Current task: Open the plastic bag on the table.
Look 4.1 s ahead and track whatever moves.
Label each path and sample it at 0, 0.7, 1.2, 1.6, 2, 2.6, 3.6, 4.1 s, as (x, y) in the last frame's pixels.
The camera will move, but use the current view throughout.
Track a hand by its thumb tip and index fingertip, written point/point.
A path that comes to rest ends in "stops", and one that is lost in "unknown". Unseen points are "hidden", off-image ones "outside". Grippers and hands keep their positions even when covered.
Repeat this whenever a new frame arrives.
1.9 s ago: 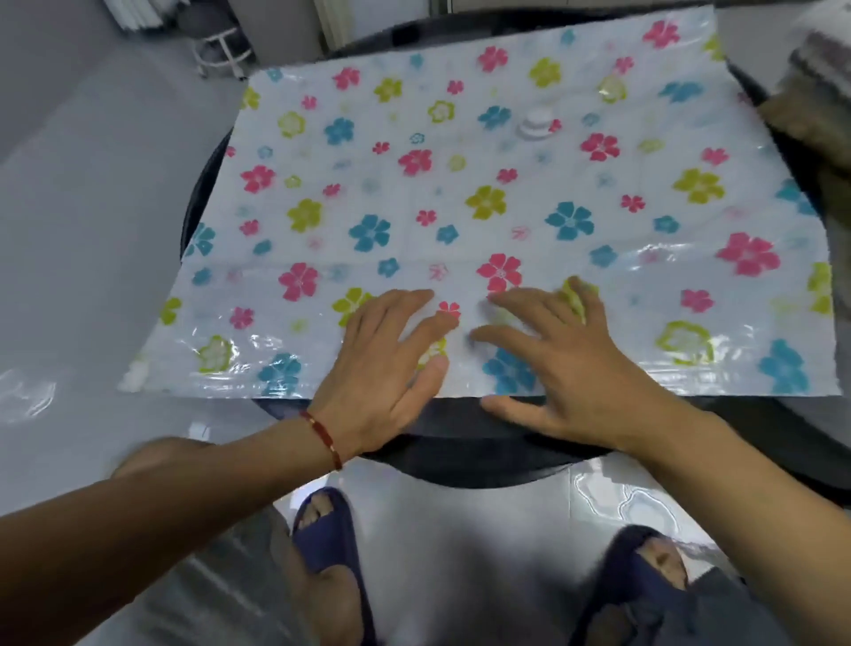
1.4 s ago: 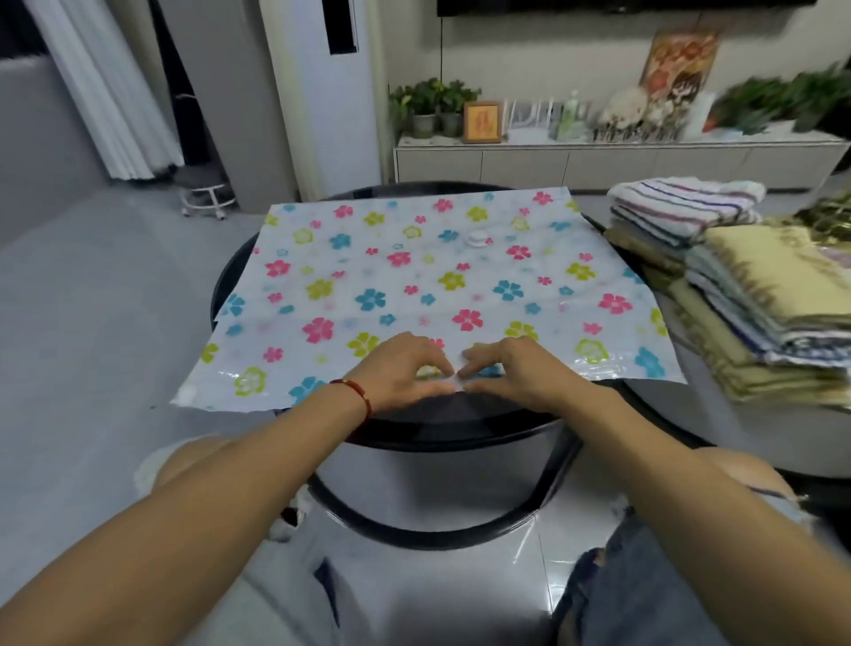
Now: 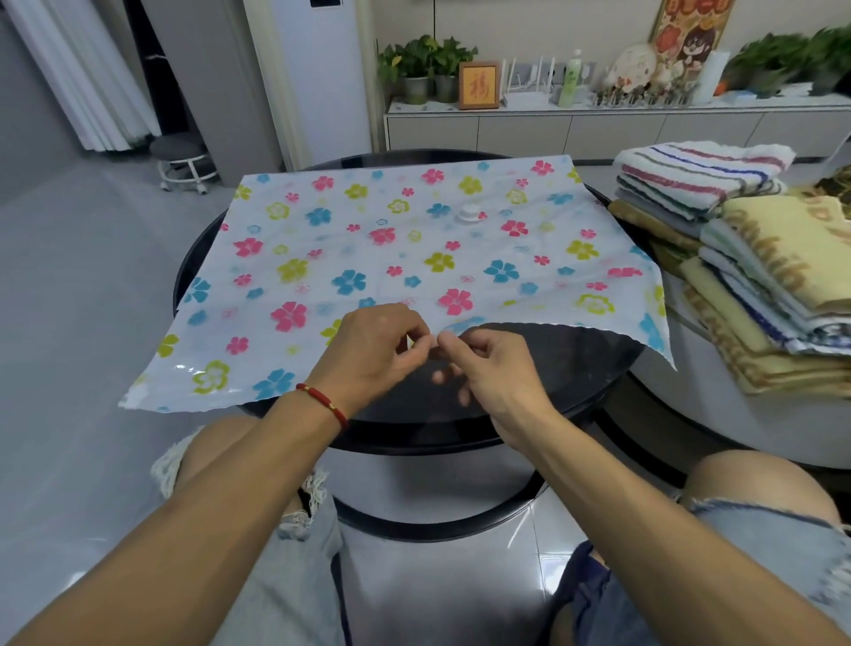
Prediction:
floral plastic bag: (415, 266) (417, 253) (415, 252) (413, 248) (420, 252) (430, 244) (428, 251) (412, 262)
left hand: (431, 336)/(426, 345) (420, 308)/(412, 325) (430, 301)/(419, 303) (416, 302)/(478, 298) (408, 240)/(436, 244) (443, 214)/(409, 233) (434, 180)/(425, 191) (369, 338)/(380, 308)
right hand: (440, 330)/(437, 352) (451, 354)/(446, 374) (481, 368)/(460, 345) (463, 363)/(462, 296) (492, 367)/(496, 332) (552, 352)/(556, 322) (586, 361)/(587, 303) (526, 288)/(514, 284)

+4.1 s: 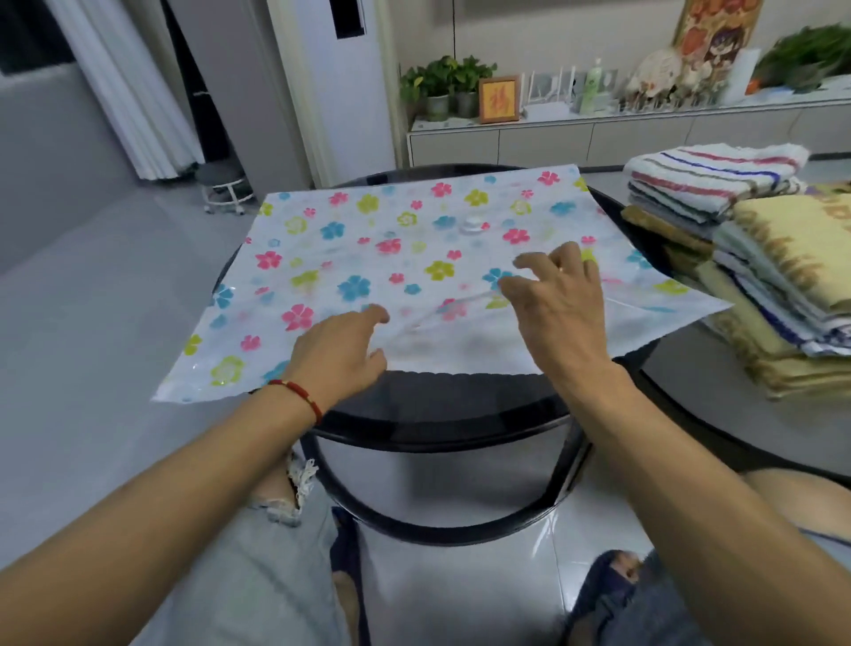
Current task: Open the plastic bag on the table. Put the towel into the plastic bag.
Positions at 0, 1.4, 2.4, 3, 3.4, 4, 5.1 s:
floral plastic bag: (425, 273) (445, 264) (460, 275) (455, 268) (412, 270) (427, 284) (431, 276)
yellow lettered towel: (804, 246) (804, 246) (804, 246) (804, 246) (804, 246) (804, 246) (835, 206)
left hand: (380, 344)/(390, 316) (324, 296)/(337, 223) (276, 336)/(323, 268) (314, 278)/(352, 246) (368, 228)/(416, 201) (455, 234)/(460, 200) (482, 234)/(480, 192)
right hand: (527, 295)/(517, 291) (389, 375)/(385, 368) (316, 378)/(298, 384) (438, 341)/(458, 310) (410, 363)/(416, 322) (600, 284)/(592, 290) (826, 238)/(819, 239)

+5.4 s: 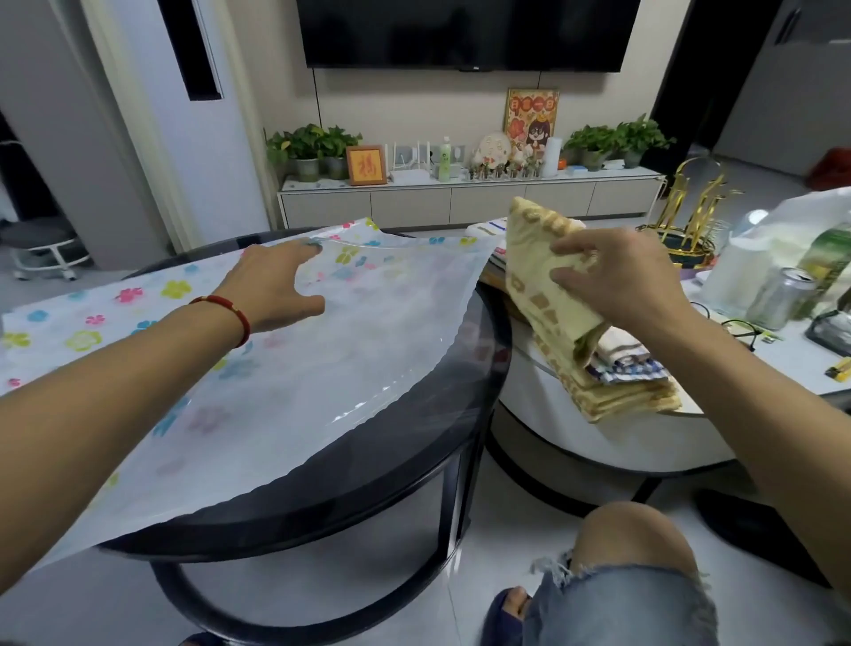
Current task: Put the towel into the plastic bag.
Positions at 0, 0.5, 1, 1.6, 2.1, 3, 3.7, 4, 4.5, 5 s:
floral plastic bag: (273, 353) (248, 355) (260, 353) (258, 339) (281, 351) (281, 356) (257, 336) (247, 326) (247, 345) (258, 353)
yellow lettered towel: (558, 286) (328, 290) (363, 278) (352, 269) (354, 280) stops
pastel striped towel: (618, 344) (618, 344) (618, 344) (618, 344) (586, 292) (554, 271) (275, 256) (260, 311) (246, 308) (256, 312)
left hand: (326, 302)/(316, 248) (285, 290)/(297, 217) (287, 306)/(317, 238) (298, 298)/(319, 230) (328, 303)/(340, 241) (332, 307)/(340, 237) (227, 290)/(239, 195) (229, 282)/(246, 181) (238, 304)/(257, 206) (276, 325)/(294, 238)
right hand: (553, 271)/(555, 246) (363, 286)/(368, 268) (364, 286)/(387, 276) (370, 290)/(371, 271) (565, 336)/(552, 316) (568, 294)/(565, 286) (301, 271)/(311, 247) (265, 350)/(273, 335) (271, 340)/(275, 323) (408, 351)/(402, 348)

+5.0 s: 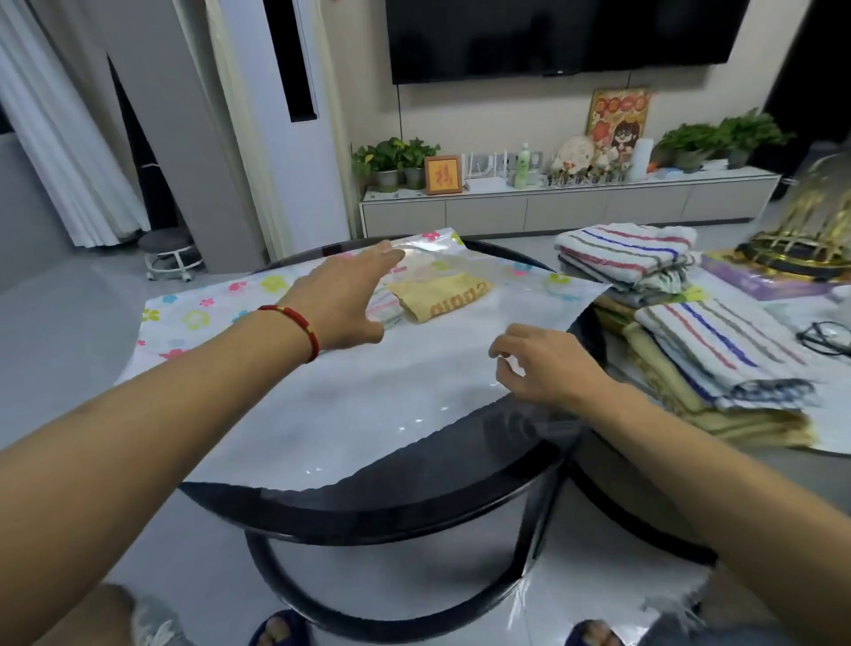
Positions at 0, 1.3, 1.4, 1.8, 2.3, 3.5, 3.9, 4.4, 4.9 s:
floral plastic bag: (366, 353) (359, 366) (354, 373) (359, 338) (351, 331) (360, 361) (368, 349) (376, 342) (355, 348)
red and blue striped towel: (718, 344) (607, 351) (521, 390) (340, 357) (261, 352) hidden hidden hidden hidden
red and blue striped towel: (628, 250) (628, 250) (628, 250) (628, 250) (628, 250) (628, 250) (626, 242) (634, 232) (619, 264)
left hand: (383, 328)/(402, 246) (364, 331)/(383, 277) (338, 353)/(355, 295) (277, 311)/(302, 224) (261, 296)/(292, 202) (386, 334)/(414, 286) (429, 309)/(449, 267) (427, 300)/(440, 269) (400, 306)/(396, 275)
right hand: (503, 360)/(495, 356) (603, 318)/(589, 302) (518, 344)/(512, 322) (339, 332)/(328, 314) (241, 386)/(259, 355) (527, 327)/(510, 330) (584, 275)/(591, 270) (627, 239)/(625, 240) (646, 202)/(617, 212)

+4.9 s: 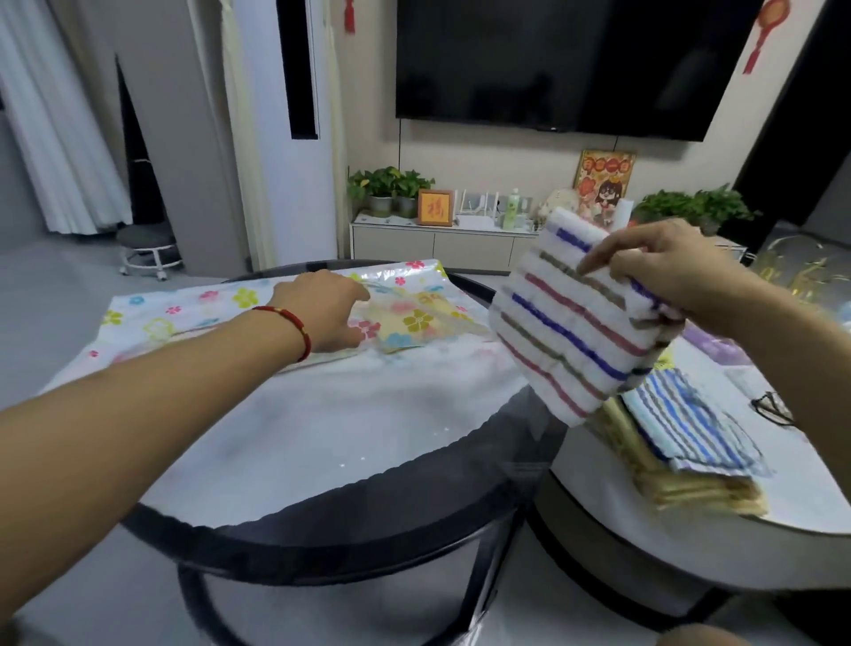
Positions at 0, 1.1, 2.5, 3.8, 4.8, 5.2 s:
floral plastic bag: (312, 373) (316, 363) (329, 373) (273, 381) (310, 375) (299, 385)
red and blue striped towel: (582, 317) (396, 300) (416, 314) stops
green striped towel: (568, 305) (568, 305) (573, 305) (377, 433) (324, 320) (324, 320)
left hand: (365, 335)/(366, 302) (344, 271)/(348, 228) (390, 327)/(391, 261) (261, 350)/(275, 266) (274, 329)/(291, 253) (370, 394)/(392, 338)
right hand: (611, 261)/(583, 267) (411, 301)/(422, 286) (592, 314)/(584, 310) (384, 377)/(373, 369) (355, 356)/(349, 340) (590, 415)/(585, 414)

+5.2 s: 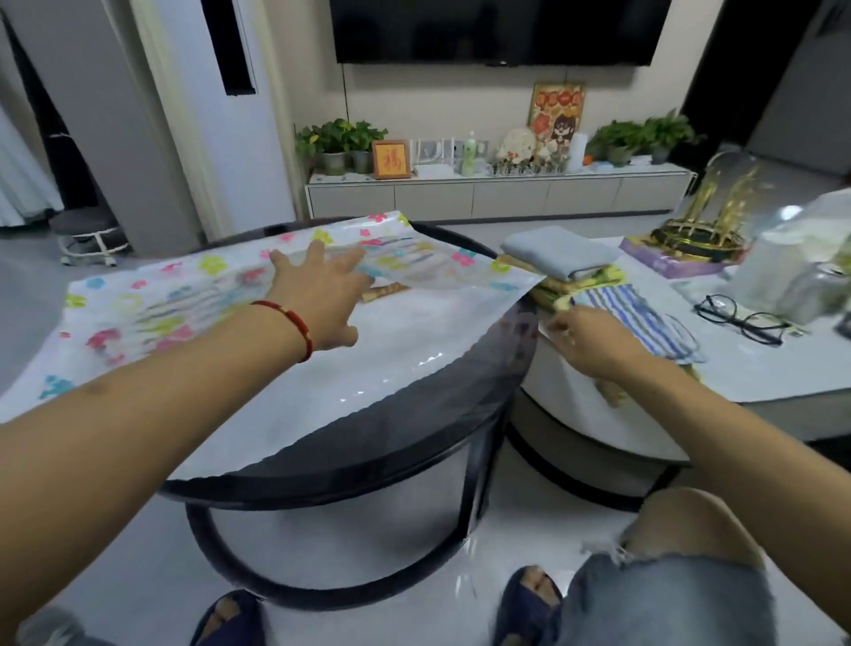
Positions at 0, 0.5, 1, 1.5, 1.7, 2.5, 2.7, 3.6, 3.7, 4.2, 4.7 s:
floral plastic bag: (286, 333) (302, 335) (299, 331) (286, 330) (277, 319) (289, 292) (291, 315) (297, 318) (299, 320) (287, 339) (287, 319)
blue striped towel: (638, 320) (635, 314) (634, 315) (465, 369) (326, 350) (175, 319) (184, 320) stops
yellow lettered towel: (587, 323) (587, 323) (587, 323) (587, 323) (587, 323) (587, 323) (587, 323) (620, 323) (619, 324) (556, 337) (402, 286)
left hand: (355, 333)/(367, 281) (344, 321)/(360, 265) (318, 329)/(328, 275) (265, 315)/(264, 240) (247, 300)/(248, 203) (205, 275)/(226, 185) (237, 283)/(259, 216) (398, 329)/(422, 284) (396, 326)/(422, 279) (319, 328)/(320, 253) (297, 285)/(298, 179)
right hand: (555, 329)/(551, 331) (587, 322)/(599, 323) (592, 324)/(610, 336) (468, 321)/(451, 319) (362, 311)/(342, 301) (163, 328)/(162, 319) (225, 339)/(210, 336) (597, 339)/(598, 336) (609, 346)/(592, 334) (554, 305)/(537, 307) (432, 308)/(428, 287)

